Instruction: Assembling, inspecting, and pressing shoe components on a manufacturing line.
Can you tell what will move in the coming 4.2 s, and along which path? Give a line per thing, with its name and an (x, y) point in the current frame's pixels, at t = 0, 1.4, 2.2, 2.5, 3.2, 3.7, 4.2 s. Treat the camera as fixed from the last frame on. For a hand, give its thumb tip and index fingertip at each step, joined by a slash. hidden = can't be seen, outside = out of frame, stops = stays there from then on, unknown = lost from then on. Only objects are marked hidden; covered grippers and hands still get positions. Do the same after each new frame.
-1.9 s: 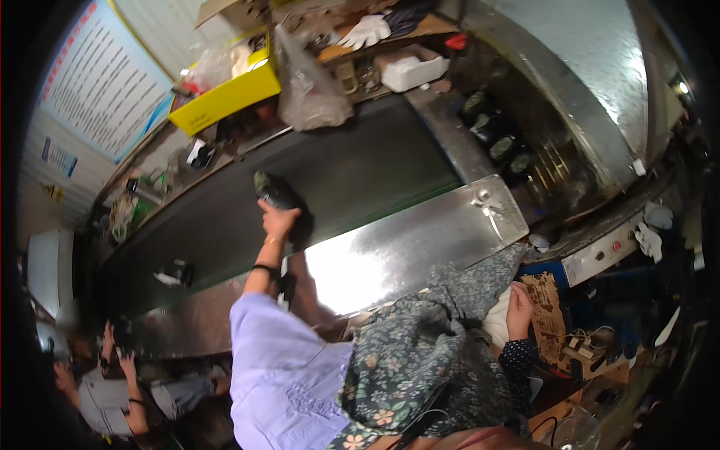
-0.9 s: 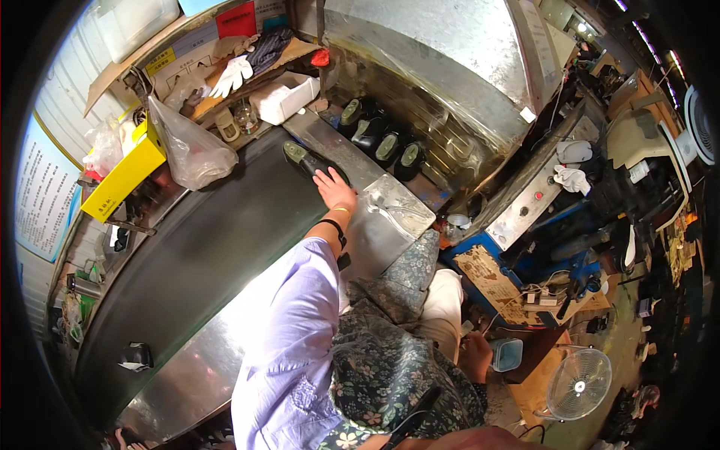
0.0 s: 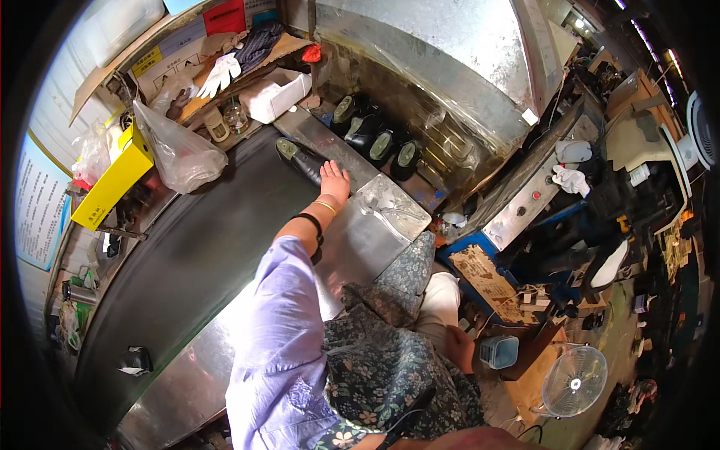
black leather shoe on a green last: (308, 162) (403, 298) (406, 306) (405, 313) (404, 312) (400, 303) (380, 296)
left hand: (339, 186)/(341, 167) (426, 272)/(425, 258) (412, 269)/(408, 255) (414, 279)/(410, 263) (415, 275)/(405, 257) (378, 292)/(390, 278) (385, 267)/(372, 276)
right hand: (451, 333)/(450, 328) (414, 322)/(424, 299) (426, 293)/(419, 289) (432, 294)/(403, 296) (411, 307)/(417, 289) (408, 300)/(412, 287) (394, 294)/(407, 285)

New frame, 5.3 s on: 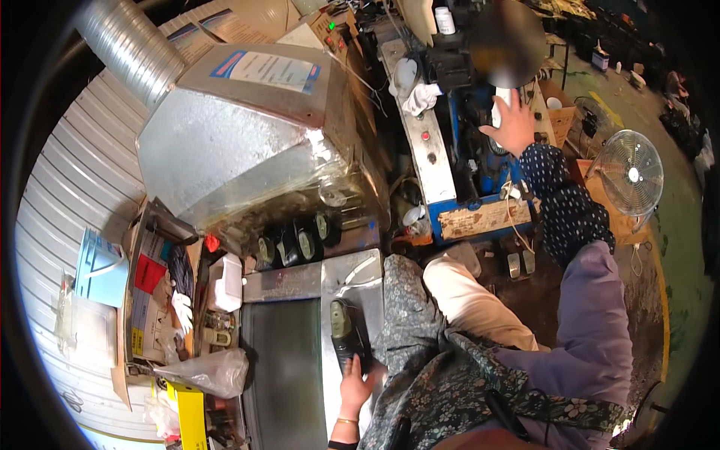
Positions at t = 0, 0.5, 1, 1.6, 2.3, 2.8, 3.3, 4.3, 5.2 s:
black leather shoe on a green last: (348, 337) (349, 337) (349, 337) (349, 337) (349, 337) (349, 337) (344, 324) (400, 233) (514, 94)
black leather shoe on a green last: (502, 110) (495, 110) (485, 160) (416, 331) (412, 342) (455, 325) (429, 290) (321, 220) (321, 220)
left hand: (373, 371)/(351, 352) (411, 352)/(404, 339) (407, 309)/(405, 300) (394, 290)/(404, 285) (395, 304)/(405, 300) (367, 335)/(359, 328) (362, 335)/(333, 333) (402, 312)/(385, 287) (401, 334)/(402, 329)
right hand: (487, 134)/(498, 107) (483, 115)/(510, 87) (485, 183)/(492, 131) (405, 309)/(398, 287) (412, 333)/(395, 299) (494, 285)/(478, 295) (464, 255)/(445, 260) (439, 244)/(425, 210) (506, 130)/(506, 99)

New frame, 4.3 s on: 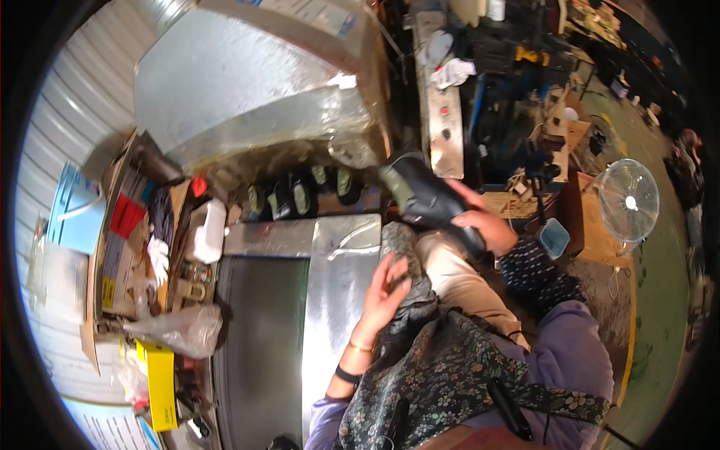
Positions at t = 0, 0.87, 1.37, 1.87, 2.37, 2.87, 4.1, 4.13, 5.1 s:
black leather shoe on a green last: (433, 202) (564, 96) (552, 83) (542, 90) (531, 97) stops
black leather shoe on a green last: (283, 444) (283, 444) (283, 444) outside (267, 429) (306, 327) (413, 302) (411, 301) (402, 298)
left hand: (402, 286)/(387, 257) (391, 308)/(391, 303) (395, 307)/(397, 306) (290, 429)/(286, 435) (295, 442)/(273, 449) (343, 347)/(323, 342) (396, 278)/(389, 267) (397, 278)/(390, 268) (374, 269)/(374, 275)
right hand: (459, 222)/(447, 184) (533, 126)/(539, 97) (532, 109)/(535, 84) unknown

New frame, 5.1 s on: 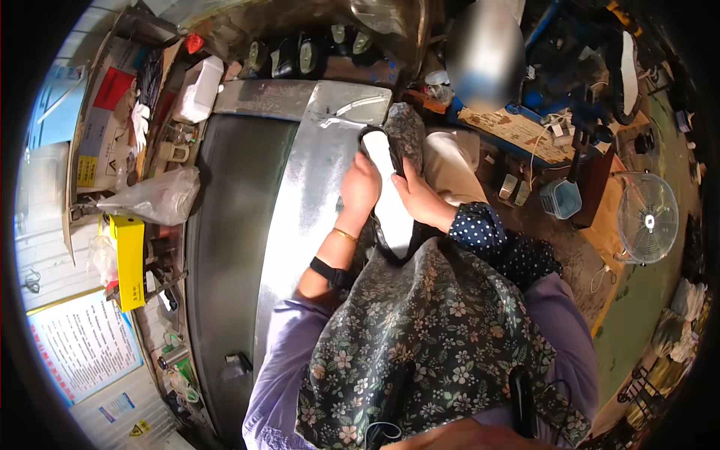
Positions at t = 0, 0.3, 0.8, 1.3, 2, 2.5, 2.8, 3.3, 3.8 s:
black leather shoe on a green last: (626, 77) (626, 77) (626, 77) (624, 56) (391, 229) (381, 107) (359, 16) hidden hidden
black leather shoe on a green last: (388, 193) (384, 195) (358, 176) (320, 190) stops
left hand: (368, 150)/(367, 157) (374, 174)/(364, 170) (363, 205)/(356, 195) (330, 224)/(322, 215) (385, 186)/(390, 186) (281, 188)/(267, 185) (287, 189)/(276, 187) stops
right hand: (395, 177)/(408, 160) (393, 181)/(407, 160) (392, 163)/(385, 146) (608, 72)/(629, 57) (414, 203)/(395, 177) (442, 96)/(423, 99) (402, 17)/(396, 18) outside (305, 77)/(296, 52)

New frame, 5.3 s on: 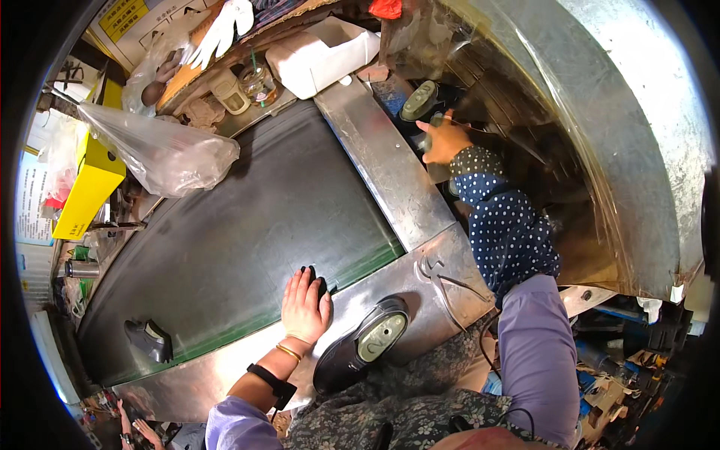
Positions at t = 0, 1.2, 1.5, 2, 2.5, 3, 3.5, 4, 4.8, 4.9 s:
black leather shoe on a green last: (362, 344) (362, 344) (362, 344) (362, 344) (365, 339) (567, 429) (635, 406) (634, 410) (656, 381) (640, 408)
black leather shoe on a green last: (436, 133) (462, 109) stops
black leather shoe on a green last: hidden (487, 176) (487, 127) (482, 129) stops
left hand: (326, 295)/(317, 279) (326, 296)/(318, 280) (324, 296)/(316, 281) (324, 288)/(318, 273) (376, 328)/(356, 292) (444, 408)/(461, 392) (418, 369)/(423, 360) (418, 366)/(423, 361) (231, 332)/(221, 320) (181, 327)/(170, 326)
right hand: (427, 160)/(420, 125) (463, 176)/(486, 147) (462, 134)/(486, 118) (499, 326)/(499, 315) (447, 393)/(447, 381) (530, 444)/(572, 413) (612, 405)/(636, 396) (611, 393)/(631, 389) (648, 373)/(660, 372) (622, 379)/(632, 369)

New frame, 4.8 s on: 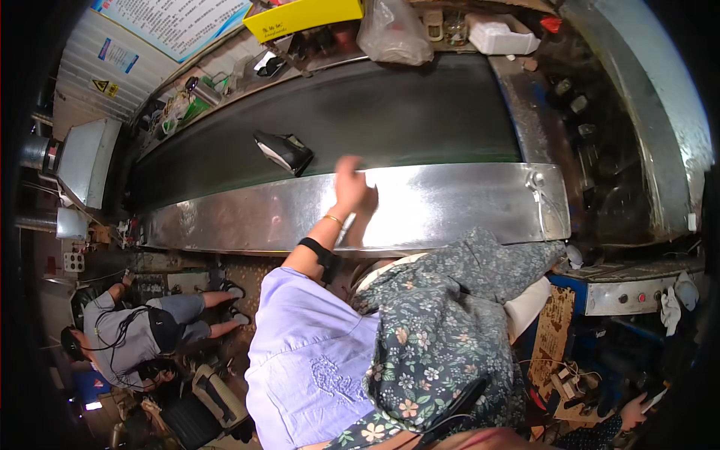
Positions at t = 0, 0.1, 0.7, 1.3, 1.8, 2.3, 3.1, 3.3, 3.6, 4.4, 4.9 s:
black leather shoe on a green last: (652, 402) (645, 402) (645, 402) (645, 402) (645, 402) (645, 402) (645, 402) (645, 402) (645, 402) (645, 402) (637, 381)
black leather shoe on a green last: (283, 152) (277, 147) (306, 131) (527, 278) (503, 287) (509, 292) (511, 291) (503, 276) (501, 267) (479, 209) (501, 224)
left hand: (361, 172)/(359, 160) (302, 156)/(287, 154) (313, 142)/(288, 130) (505, 282)/(528, 241) (513, 265)/(519, 233) (532, 264)/(541, 253) (543, 246)/(546, 251) (520, 240)/(507, 246) (518, 247)/(498, 243) (464, 219)/(462, 201) (511, 282)/(517, 276)
right hand: (644, 399)/(653, 403) (631, 378)/(642, 369) (528, 349)/(534, 344) (564, 248)/(566, 237) (522, 249)/(526, 239) (525, 298)/(516, 292) (509, 292)/(517, 284) (507, 273)/(517, 276) (505, 268)/(516, 271) (621, 349)/(625, 343) (613, 382)/(632, 396)

